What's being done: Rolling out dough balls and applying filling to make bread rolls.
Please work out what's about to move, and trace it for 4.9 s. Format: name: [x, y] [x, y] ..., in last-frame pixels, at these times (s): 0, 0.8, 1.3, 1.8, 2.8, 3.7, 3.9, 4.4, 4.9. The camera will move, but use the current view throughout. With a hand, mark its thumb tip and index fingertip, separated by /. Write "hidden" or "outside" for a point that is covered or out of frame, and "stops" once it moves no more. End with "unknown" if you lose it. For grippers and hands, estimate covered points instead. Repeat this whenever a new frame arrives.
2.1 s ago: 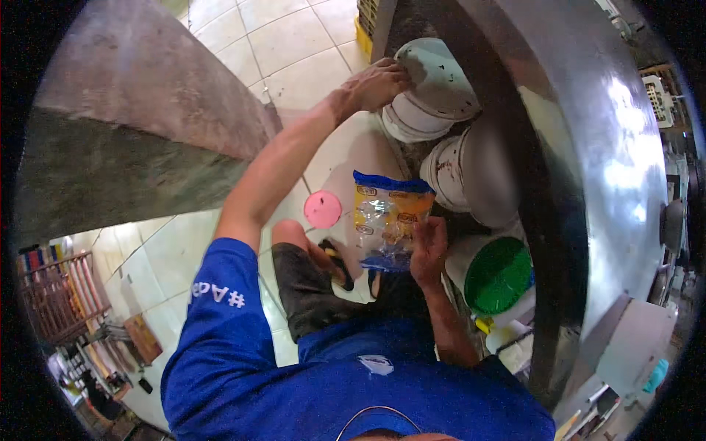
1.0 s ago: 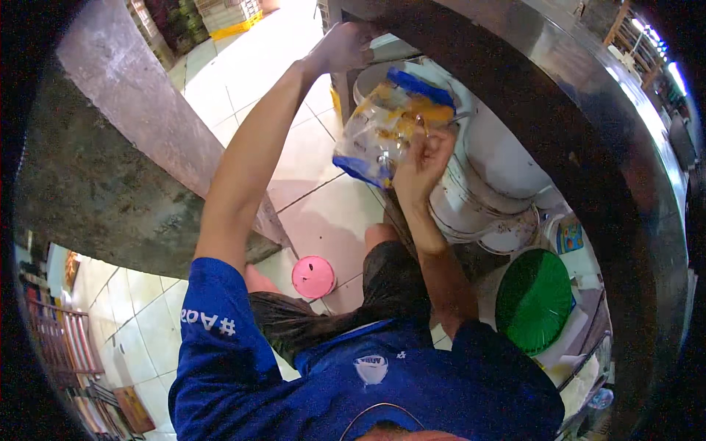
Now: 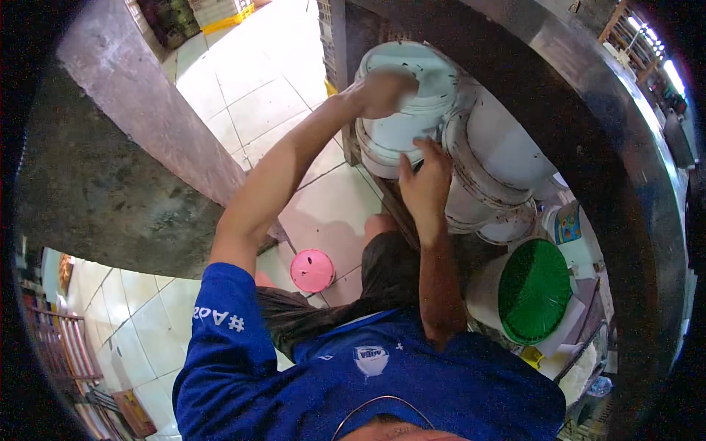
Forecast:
small white bucket: [403, 126] [415, 122] [336, 155] [317, 232] [323, 215] stops
white lid with dark specks: [413, 75] [411, 81] [345, 105] [319, 201] [324, 207] [324, 207] [324, 207] hidden hidden
white bucket of brown and yellow filling: [382, 161] [382, 161] [382, 161] [382, 161] [382, 161] [382, 161] [389, 136] [332, 188] [322, 201]
white lid with stained rim: hidden hidden [407, 135] [407, 135] [376, 129] [301, 233] [307, 245] [254, 230] [259, 230]
left hand: [399, 102]/[415, 92] [383, 81]/[379, 81] [310, 101]/[294, 108] [296, 205]/[291, 212] [378, 187]/[362, 164] [288, 238]/[281, 231] [267, 258]/[278, 247] [221, 261]/[229, 248] [227, 261]/[234, 247]
right hand: [407, 155]/[418, 145] [407, 216]/[412, 208] [395, 191]/[397, 184] [370, 142]/[372, 141] [357, 146]/[358, 138] [327, 233]/[331, 220] [386, 160]/[380, 165] [349, 205]/[347, 210] [366, 201]/[364, 203]

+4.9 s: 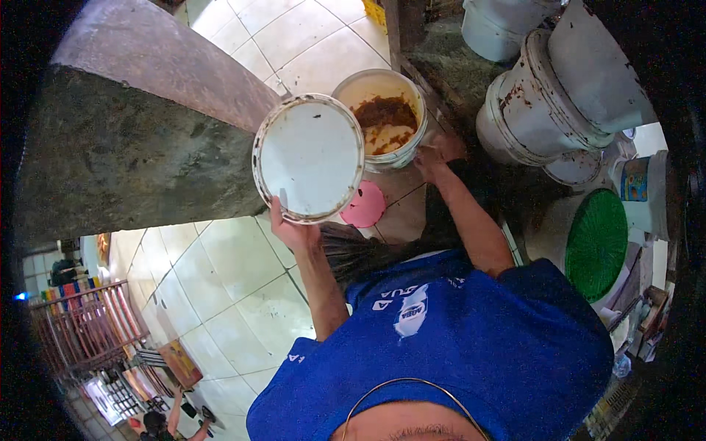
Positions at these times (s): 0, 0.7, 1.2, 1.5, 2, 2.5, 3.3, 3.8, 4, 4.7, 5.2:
white bucket of brown and yellow filling: [382, 119] [375, 105] stops
white lid with stained rim: [309, 158] [304, 235] [285, 199] hidden hidden hidden hidden hidden hidden hidden hidden
left hand: [273, 200]/[279, 181] [275, 276]/[276, 254] [230, 239]/[238, 218] unknown
right hand: [437, 120]/[433, 122] [350, 127]/[350, 124] [386, 49]/[389, 40] unknown

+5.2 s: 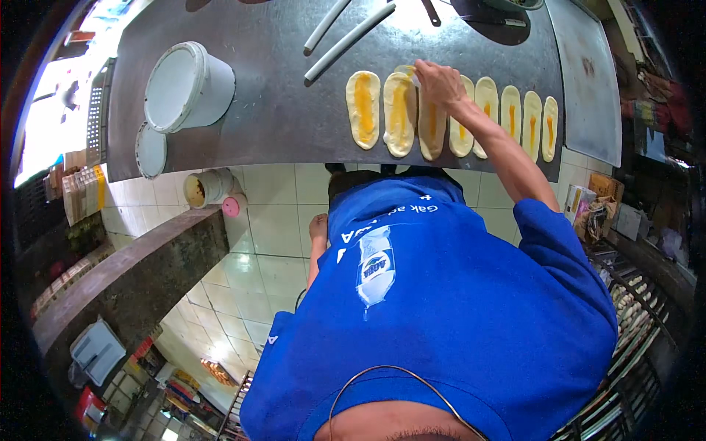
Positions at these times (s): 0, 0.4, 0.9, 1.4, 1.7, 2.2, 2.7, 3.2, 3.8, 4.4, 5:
small spreading spoon: [407, 69] [410, 111] [385, 73] [365, 120] [392, 127] [373, 152] [393, 97] [416, 129] [447, 90] [454, 100] [433, 143]
left hand: [325, 218]/[325, 218] [335, 233]/[334, 231] [326, 217]/[326, 214] [317, 231]/[319, 229] [315, 234]/[314, 233] [300, 229]/[303, 227] [318, 232]/[320, 233] [332, 228]/[333, 227] [336, 220]/[337, 220] [336, 216]/[334, 217] [316, 206]/[314, 208]
right hand: [417, 75]/[421, 77] [419, 115]/[426, 121] [396, 74]/[405, 77] [368, 120]/[376, 125] [395, 124]/[406, 137] [385, 157]/[390, 157] [400, 101]/[405, 104] [421, 132]/[428, 138] [455, 94]/[460, 97] [458, 100]/[460, 109] [444, 141]/[446, 151]

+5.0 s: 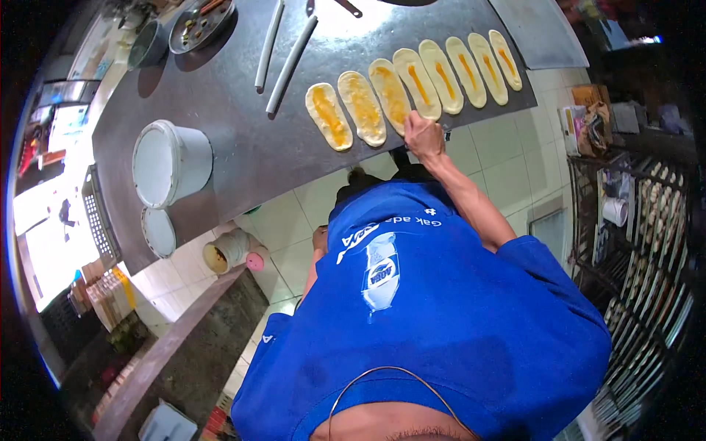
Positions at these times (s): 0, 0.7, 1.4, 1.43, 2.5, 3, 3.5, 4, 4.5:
small spreading spoon: [405, 123] [420, 65] [428, 89] [429, 88] [438, 77] [430, 60] [468, 88] [459, 45] [467, 78]
left hand: [331, 228]/[330, 231] [331, 219]/[335, 218] [358, 217]/[357, 218] [356, 216]/[355, 217] [357, 229]/[356, 229] [374, 214]/[372, 215] [388, 232]/[385, 232] [388, 207]/[386, 209] [369, 211]/[368, 211]
right hand: [414, 117]/[420, 125] [425, 64]/[431, 64] [439, 88]/[443, 97] [441, 90]/[445, 99] [444, 78]/[452, 82] [431, 58]/[442, 60] [469, 88]/[476, 95] [461, 45]/[468, 49] [468, 79]/[472, 88]

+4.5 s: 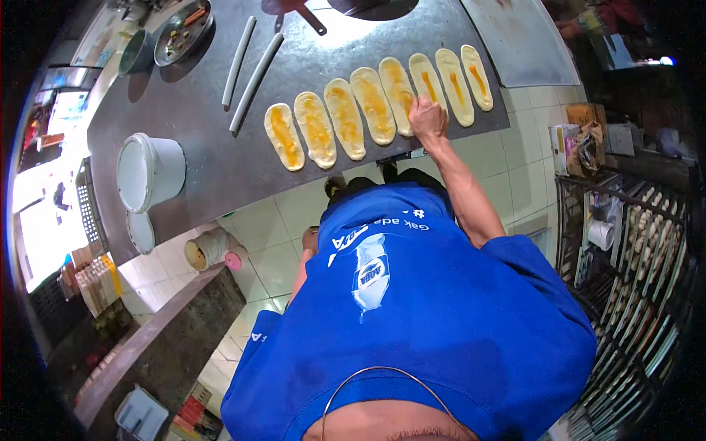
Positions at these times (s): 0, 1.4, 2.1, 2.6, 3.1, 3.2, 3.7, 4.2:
small spreading spoon: [409, 101] [424, 116] [423, 74] [440, 88] [454, 116] [446, 114] [475, 82] [471, 60]
left hand: [318, 227]/[319, 227] [338, 226]/[336, 228] [345, 215]/[343, 216] [326, 209]/[325, 209] [313, 227]/[314, 223] [314, 213]/[316, 211] [344, 209]/[344, 209] [377, 212]/[373, 214]
right hand: [409, 103]/[414, 112] [434, 115]/[440, 118] [433, 68]/[438, 77] [438, 90]/[442, 96] [464, 115]/[465, 123] [457, 112]/[459, 118] [480, 85]/[485, 86] [470, 60]/[475, 66]

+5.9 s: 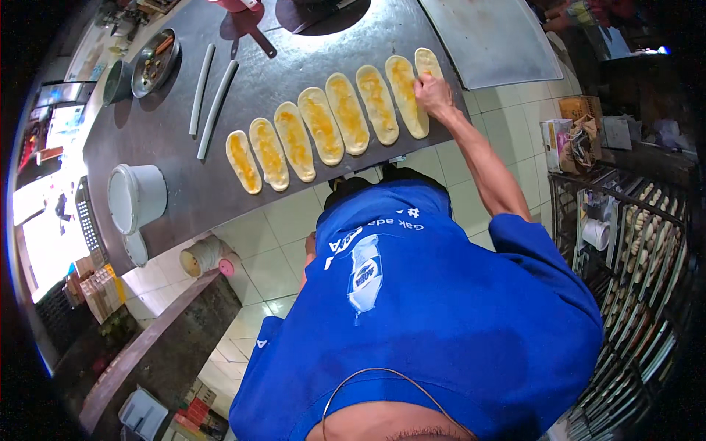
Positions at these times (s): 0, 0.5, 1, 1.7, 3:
small spreading spoon: [414, 82] [439, 118] [438, 57] [447, 63] [420, 93]
left hand: [275, 317]/[274, 312] [339, 225]/[336, 224] [355, 239]/[354, 238] [349, 220]/[348, 220] [337, 173]/[338, 174]
right hand: [418, 86]/[423, 92] [447, 116]/[453, 120] [446, 56]/[452, 61] [453, 62]/[460, 67] [422, 96]/[428, 106]

